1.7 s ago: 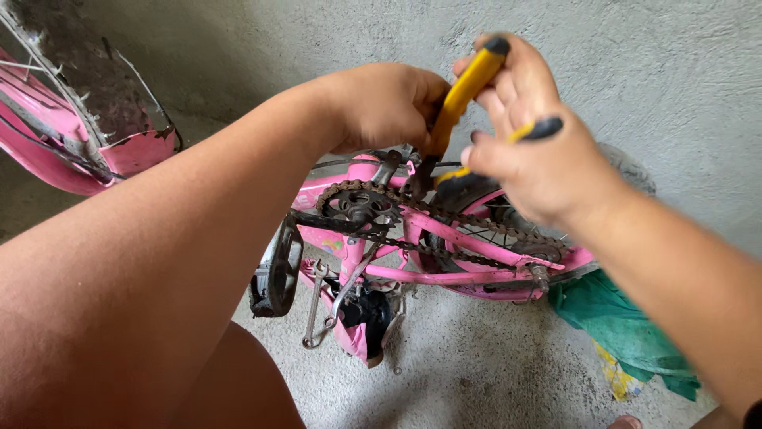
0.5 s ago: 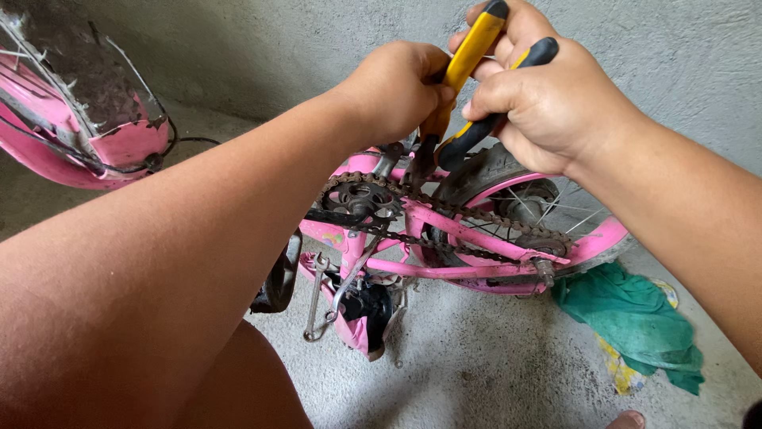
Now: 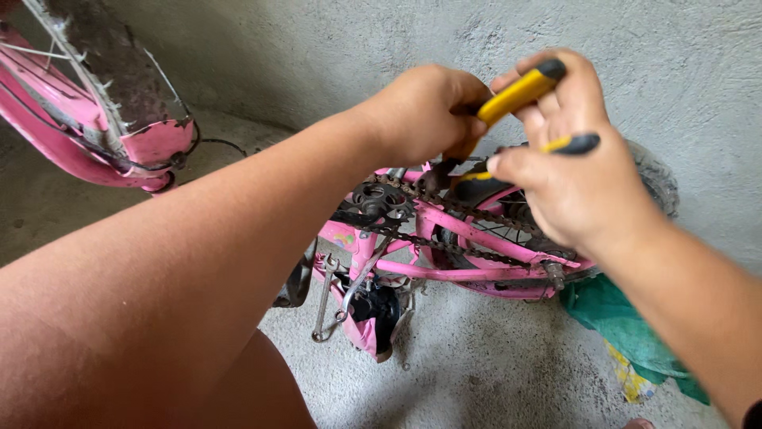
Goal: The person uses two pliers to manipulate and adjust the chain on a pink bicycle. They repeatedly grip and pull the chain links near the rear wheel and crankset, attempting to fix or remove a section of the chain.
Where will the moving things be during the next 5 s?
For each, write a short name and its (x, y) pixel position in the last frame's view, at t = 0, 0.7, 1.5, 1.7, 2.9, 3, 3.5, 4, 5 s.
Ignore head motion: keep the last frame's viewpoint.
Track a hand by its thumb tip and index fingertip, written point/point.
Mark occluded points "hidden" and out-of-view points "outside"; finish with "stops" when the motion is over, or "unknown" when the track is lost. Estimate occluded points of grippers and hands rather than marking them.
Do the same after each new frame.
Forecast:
yellow and black pliers: (479, 148) (454, 100) (498, 163) (486, 139) (498, 146) (478, 123) (446, 104) (463, 116) (485, 129)
left hand: (482, 128)/(487, 124) (442, 77)/(446, 76) (491, 152)/(503, 131) (465, 134)/(479, 119) (477, 134)/(497, 123) (464, 112)/(477, 104) (434, 72)/(437, 70) (454, 82)/(455, 79) (468, 124)/(485, 121)
right hand: (509, 171)/(533, 71) (478, 76)/(448, 2) (508, 198)/(545, 104) (502, 171)/(532, 71) (510, 166)/(539, 75) (488, 132)/(500, 55) (479, 87)/outside (501, 101)/(499, 8) (528, 131)/(533, 20)

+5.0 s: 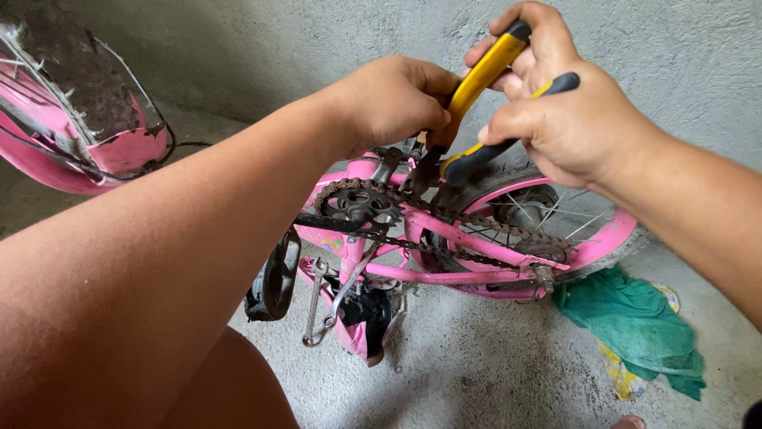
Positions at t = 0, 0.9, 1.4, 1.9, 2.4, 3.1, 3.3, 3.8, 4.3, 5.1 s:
yellow and black pliers: (458, 131) (437, 120) (443, 119) (476, 150) (550, 85) (530, 105) (512, 115) (462, 132) (448, 137) (454, 131)
left hand: (442, 127)/(460, 123) (433, 112)/(431, 102) (449, 111)/(443, 103) (404, 148)/(397, 146) (428, 133)/(397, 195) (419, 153)/(403, 208) (431, 106)/(417, 129) (451, 130)/(456, 107) (440, 119)/(443, 106) (450, 132)/(451, 112)
right hand: (499, 132)/(499, 26) (471, 119)/(467, 10) (471, 109)/(473, 27) (523, 152)/(545, 55) (633, 67)/(630, 79) (593, 99)/(610, 49) (572, 109)/(565, 33) (505, 130)/(501, 37) (512, 145)/(508, 53) (498, 131)/(485, 27)

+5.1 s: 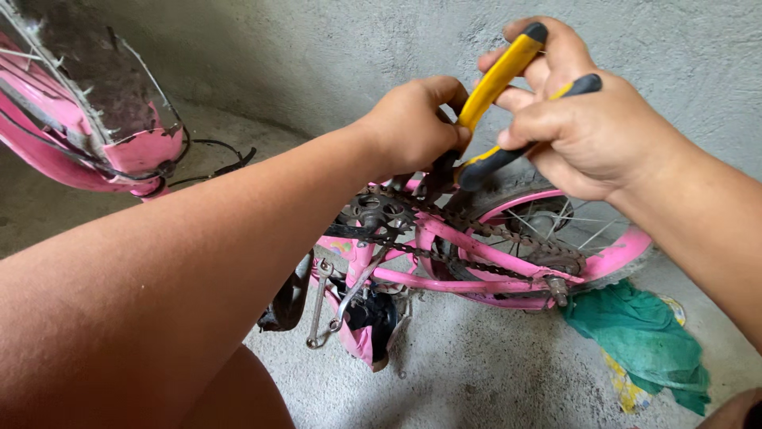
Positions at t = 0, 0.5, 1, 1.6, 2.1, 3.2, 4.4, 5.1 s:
yellow and black pliers: (474, 138) (466, 139) (462, 136) (541, 140) (549, 185) (524, 204) (507, 195) (492, 206)
left hand: (468, 139)/(469, 118) (463, 132)/(464, 105) (456, 119)/(451, 101) (521, 152)/(522, 164) (559, 182)/(587, 215) (543, 230)/(523, 231) (491, 173)/(483, 204) (503, 212)/(471, 211)
right hand: (521, 139)/(511, 35) (520, 137)/(519, 12) (520, 135)/(511, 14) (652, 23)/(645, 29) (678, 161)/(639, 197) (526, 260)/(517, 261) (541, 206)/(492, 248) (532, 216)/(498, 261)

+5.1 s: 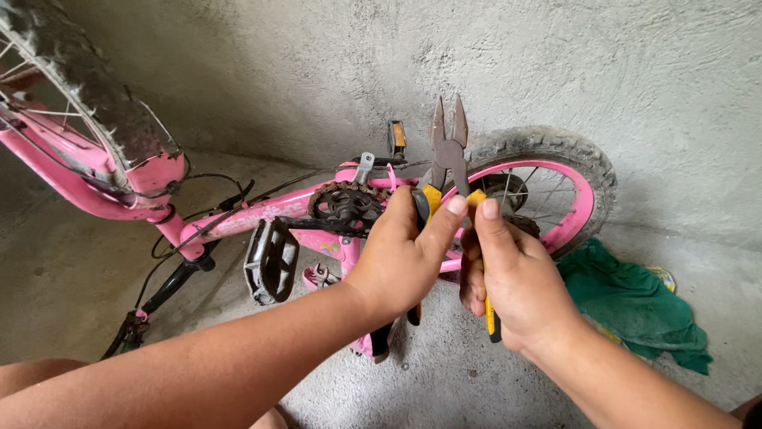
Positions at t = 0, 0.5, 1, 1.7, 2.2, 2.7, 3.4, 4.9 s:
yellow and black pliers: (452, 200) (445, 231) (467, 185) (444, 120) (427, 124) (429, 135) stops
left hand: (458, 205)/(436, 207) (452, 268)/(451, 268) (470, 189)/(493, 181) (436, 100)/(418, 75) (421, 79)/(407, 53) (429, 98)/(433, 67) (439, 88)/(450, 66) (406, 66)/(424, 83)
right hand: (490, 206)/(467, 252) (469, 254)/(479, 265) (509, 167)/(459, 136) (485, 70)/(473, 69) (472, 62)/(471, 77) (447, 79)/(453, 98) (433, 88)/(460, 95) (431, 107)/(423, 31)

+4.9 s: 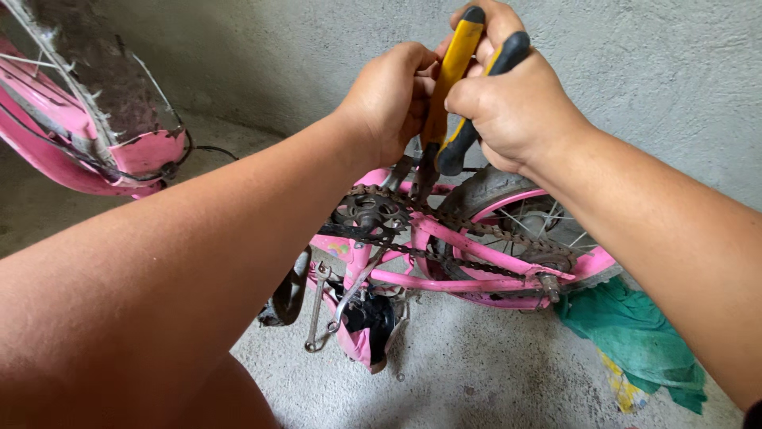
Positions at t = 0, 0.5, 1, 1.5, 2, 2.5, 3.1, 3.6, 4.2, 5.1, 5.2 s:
yellow and black pliers: (443, 126) (447, 124) (440, 109) (466, 135) (482, 181) (460, 161) (439, 107) (436, 103) (435, 122) (443, 117) (445, 119)
left hand: (427, 56)/(442, 76) (441, 172)/(432, 135) (459, 158)/(420, 90) (463, 198)/(448, 117) (451, 212)/(462, 134) (447, 166)/(443, 147) (442, 95)/(427, 102) (431, 94)/(425, 102) (425, 109)/(419, 115) (438, 107)/(432, 106) (443, 109)/(437, 109)
right hand: (450, 100)/(452, 20) (454, 109)/(461, 31) (435, 94)/(433, 20) (460, 147)/(484, 67) (461, 196)/(516, 130) (471, 164)/(509, 83) (443, 60)/(435, 13) (437, 63)/outside (450, 83)/(445, 11) (450, 81)/(442, 17) (454, 88)/(445, 18)

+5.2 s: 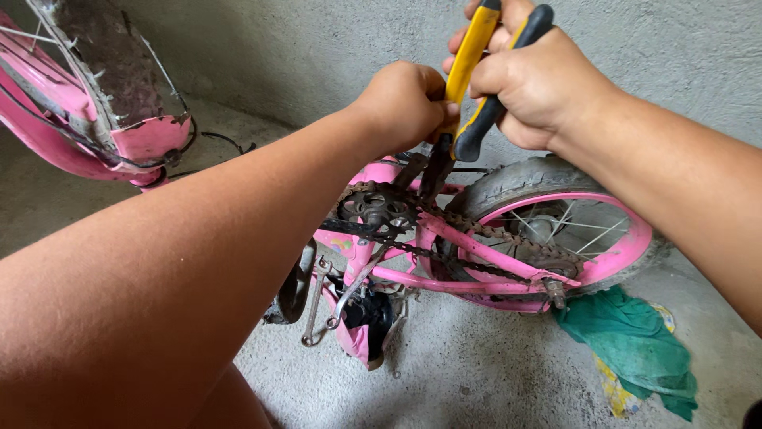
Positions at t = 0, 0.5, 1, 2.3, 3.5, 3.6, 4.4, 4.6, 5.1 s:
yellow and black pliers: (460, 119) (472, 144) (482, 167) (436, 106) (477, 146) (482, 153) (472, 145) (453, 123) (459, 129)
left hand: (458, 109)/(450, 108) (469, 131)/(463, 131) (474, 163)/(478, 141) (428, 90)/(422, 96) (472, 137)/(469, 134) (474, 147)/(473, 137) (456, 145)/(456, 129) (451, 114)/(447, 109) (455, 116)/(450, 116)
right hand: (472, 88)/(467, 15) (498, 128)/(518, 42) (496, 175)/(541, 79) (437, 58)/(423, 51) (498, 138)/(517, 59) (504, 149)/(530, 70) (490, 154)/(526, 48) (463, 86)/(443, 49) (475, 100)/(467, 32)

